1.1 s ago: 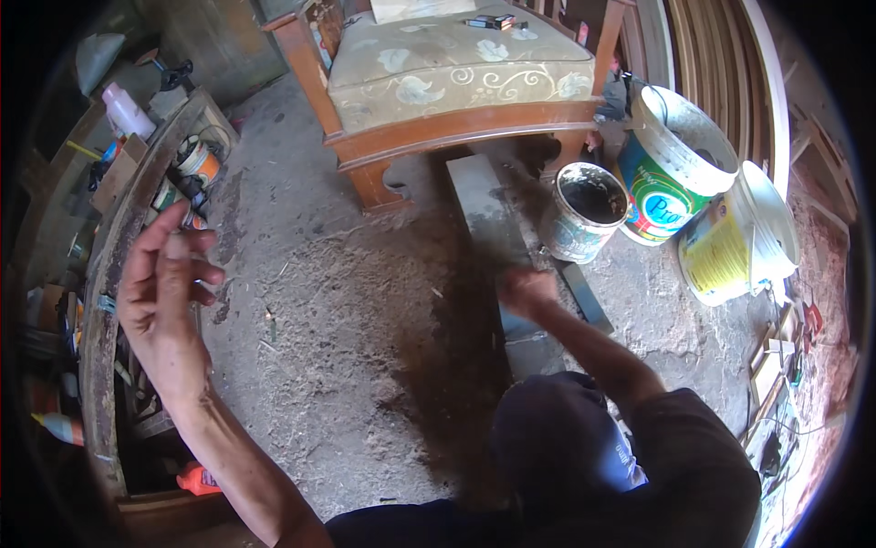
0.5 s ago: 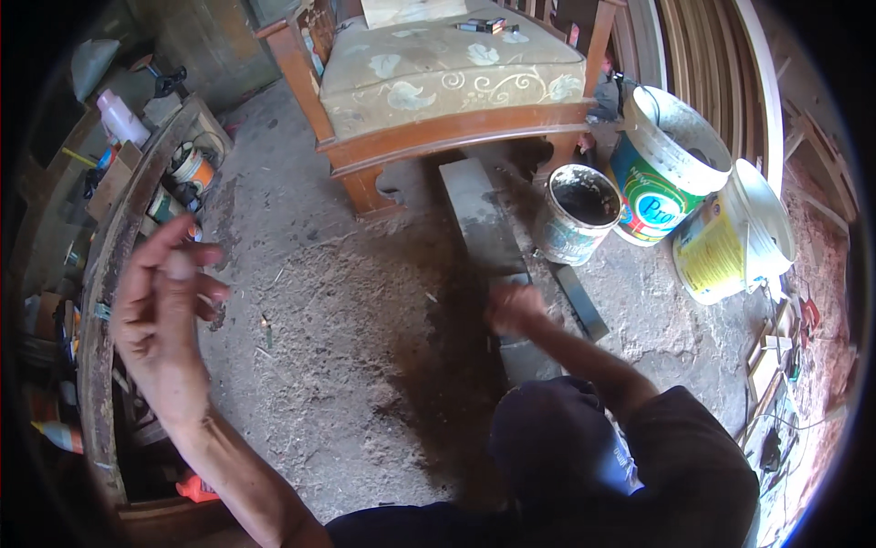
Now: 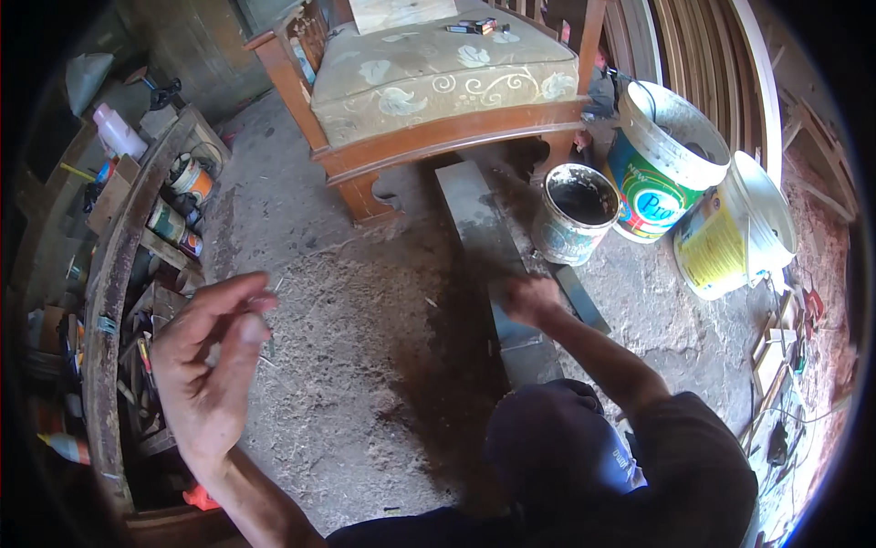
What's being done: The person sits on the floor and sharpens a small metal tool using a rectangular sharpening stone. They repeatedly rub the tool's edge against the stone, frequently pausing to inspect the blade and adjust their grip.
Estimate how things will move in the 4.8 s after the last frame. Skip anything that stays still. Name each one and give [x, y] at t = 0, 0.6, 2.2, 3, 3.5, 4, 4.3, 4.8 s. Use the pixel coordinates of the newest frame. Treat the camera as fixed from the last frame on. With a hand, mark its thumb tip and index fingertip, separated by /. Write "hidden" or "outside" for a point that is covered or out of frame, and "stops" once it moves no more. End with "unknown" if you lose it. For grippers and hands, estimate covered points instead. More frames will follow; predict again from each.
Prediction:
wide blue-grey sharpening stone: [513, 318] [513, 318] [528, 289] [97, 499] hidden hidden hidden hidden
long narrow sharpening stone: [582, 300] [582, 300] [582, 300] [582, 300] [582, 300] [576, 294] [576, 292] [516, 293]
small dark rubbing block: hidden hidden hidden hidden [598, 256] [594, 340] [594, 340] [589, 309]
left hand: [260, 315]/[260, 277] [278, 299]/[280, 261] [527, 340]/[503, 308] [104, 519]/[95, 488] [127, 533]/[128, 523] [133, 527]/[137, 524] [126, 523]/[128, 520] [177, 380]/[171, 359]
right hand: [503, 311]/[509, 304] [487, 333]/[493, 327] [569, 204]/[567, 199] [584, 170]/[580, 155] [609, 233]/[601, 230] [587, 327]/[606, 314] [579, 320]/[593, 322] [512, 327]/[536, 316]

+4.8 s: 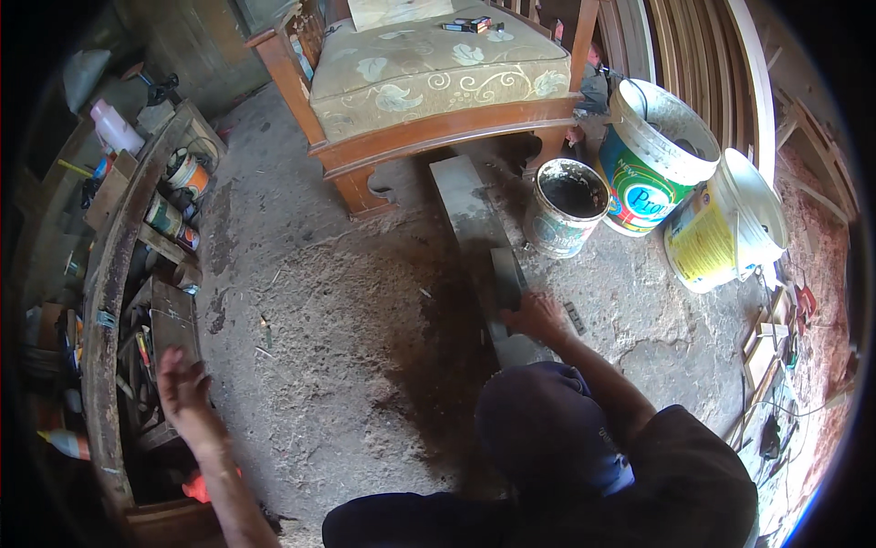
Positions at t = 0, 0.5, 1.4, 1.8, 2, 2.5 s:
small dark rubbing block: [577, 298] [571, 266] [557, 188] [503, 299] [495, 304] [488, 300]
left hand: [177, 373]/[171, 353] [338, 347]/[327, 305] [416, 414]/[406, 377] [419, 415]/[407, 378] [417, 426]/[404, 386] [423, 429]/[412, 387]
right hand: [503, 317]/[526, 307] [573, 261]/[568, 247] [559, 176]/[552, 176] [507, 308]/[505, 288] [497, 312]/[505, 289] [488, 299]/[498, 284]

